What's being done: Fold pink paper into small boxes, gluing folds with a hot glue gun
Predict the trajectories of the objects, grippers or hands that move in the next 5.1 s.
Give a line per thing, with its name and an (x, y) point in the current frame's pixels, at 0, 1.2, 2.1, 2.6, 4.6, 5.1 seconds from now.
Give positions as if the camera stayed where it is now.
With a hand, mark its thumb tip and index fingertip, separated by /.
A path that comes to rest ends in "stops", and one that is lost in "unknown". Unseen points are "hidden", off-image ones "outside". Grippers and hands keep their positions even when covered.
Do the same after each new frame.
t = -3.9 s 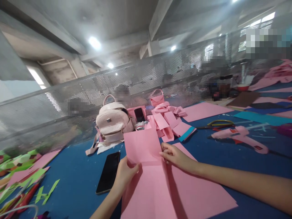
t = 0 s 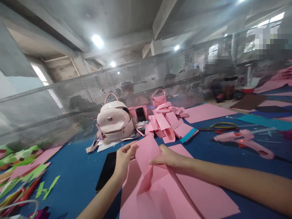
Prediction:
creased pink paper being folded into a box: (156, 181) (158, 182) (141, 193) (150, 187) (150, 183) (153, 180)
left hand: (137, 144)/(139, 148) (152, 165)/(137, 167) (148, 179)/(144, 177) (158, 185)/(154, 176) unknown
right hand: (149, 162)/(145, 154) (152, 158)/(152, 152) (151, 141)/(149, 128) (161, 170)/(157, 166) (162, 183)/(163, 185) (156, 169)/(154, 163)

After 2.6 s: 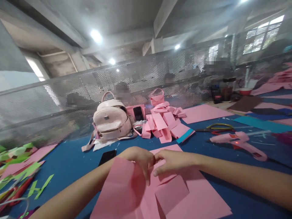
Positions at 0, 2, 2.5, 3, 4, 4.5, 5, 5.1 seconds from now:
creased pink paper being folded into a box: (142, 190) (143, 185) (146, 182) (143, 170) (145, 157) stops
right hand: (154, 172)/(150, 168) (156, 185)/(156, 187) (150, 171)/(148, 165) (154, 167)/(155, 166) (159, 164)/(152, 168) unknown

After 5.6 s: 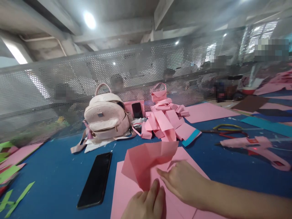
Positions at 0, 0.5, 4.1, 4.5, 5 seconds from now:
creased pink paper being folded into a box: (151, 174) (153, 170) (151, 158) (153, 161) (152, 163)
left hand: (150, 198)/(159, 187) (154, 190)/(161, 183) (149, 177)/(155, 169) (148, 181)/(155, 172) (151, 188)/(156, 178)
right hand: (169, 179)/(161, 175) (170, 173)/(160, 164) (167, 161)/(157, 153) (167, 165)/(158, 158) (162, 172)/(153, 169)

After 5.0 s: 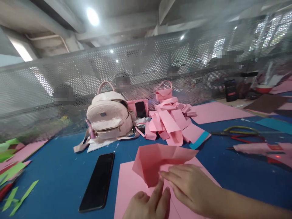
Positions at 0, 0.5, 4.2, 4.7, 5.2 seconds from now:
left hand: (158, 200)/(163, 188) outside/(162, 201) unknown
right hand: (171, 184)/(160, 179) (160, 185)/(159, 190) (179, 193)/(175, 196) (172, 197)/(158, 177) (175, 191)/(161, 186)

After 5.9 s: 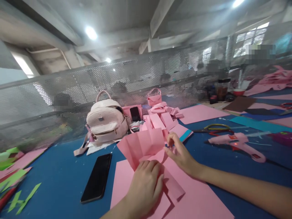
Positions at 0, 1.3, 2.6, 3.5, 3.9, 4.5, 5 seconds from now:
creased pink paper being folded into a box: (151, 159) (156, 167) (145, 167) (143, 167) (144, 169) (144, 169) (146, 166)
left hand: (161, 175)/(165, 170) (157, 173)/(160, 163) (153, 177)/(157, 175) (152, 179)/(156, 175) (154, 180)/(158, 174) (158, 188)/(159, 168) (160, 187)/(158, 167)
right hand: (165, 145)/(169, 144) (159, 153)/(165, 164) (146, 141)/(145, 142) (146, 134)/(145, 136) (142, 146)/(140, 153) (145, 163)/(144, 167) (146, 117)/(135, 119)

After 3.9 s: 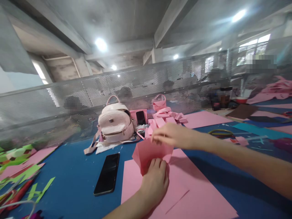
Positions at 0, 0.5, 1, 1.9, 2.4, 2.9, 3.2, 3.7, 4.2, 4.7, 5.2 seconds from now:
creased pink paper being folded into a box: (156, 159) (155, 162) (156, 160) (161, 157) (164, 156) (168, 159) (171, 160) (169, 160) (167, 157) (164, 154) (170, 163)
left hand: (164, 171)/(167, 167) (167, 178)/(167, 162) (169, 177)/(167, 162) (164, 180)/(168, 175) (154, 182)/(166, 167) (169, 185)/(173, 171) (168, 173)/(172, 168) (170, 181)/(172, 169) (162, 174)/(166, 165) (153, 167)/(155, 153) (168, 191)/(164, 161)
right hand: (157, 138)/(155, 144) (156, 156)/(155, 160) (161, 116)/(152, 117) (183, 168)/(168, 163) (188, 175)/(169, 164) (183, 173)/(170, 168) (183, 170)/(173, 170) (179, 168)/(172, 169) (177, 166)/(171, 167) (174, 157)/(168, 154) (182, 162)/(177, 164)

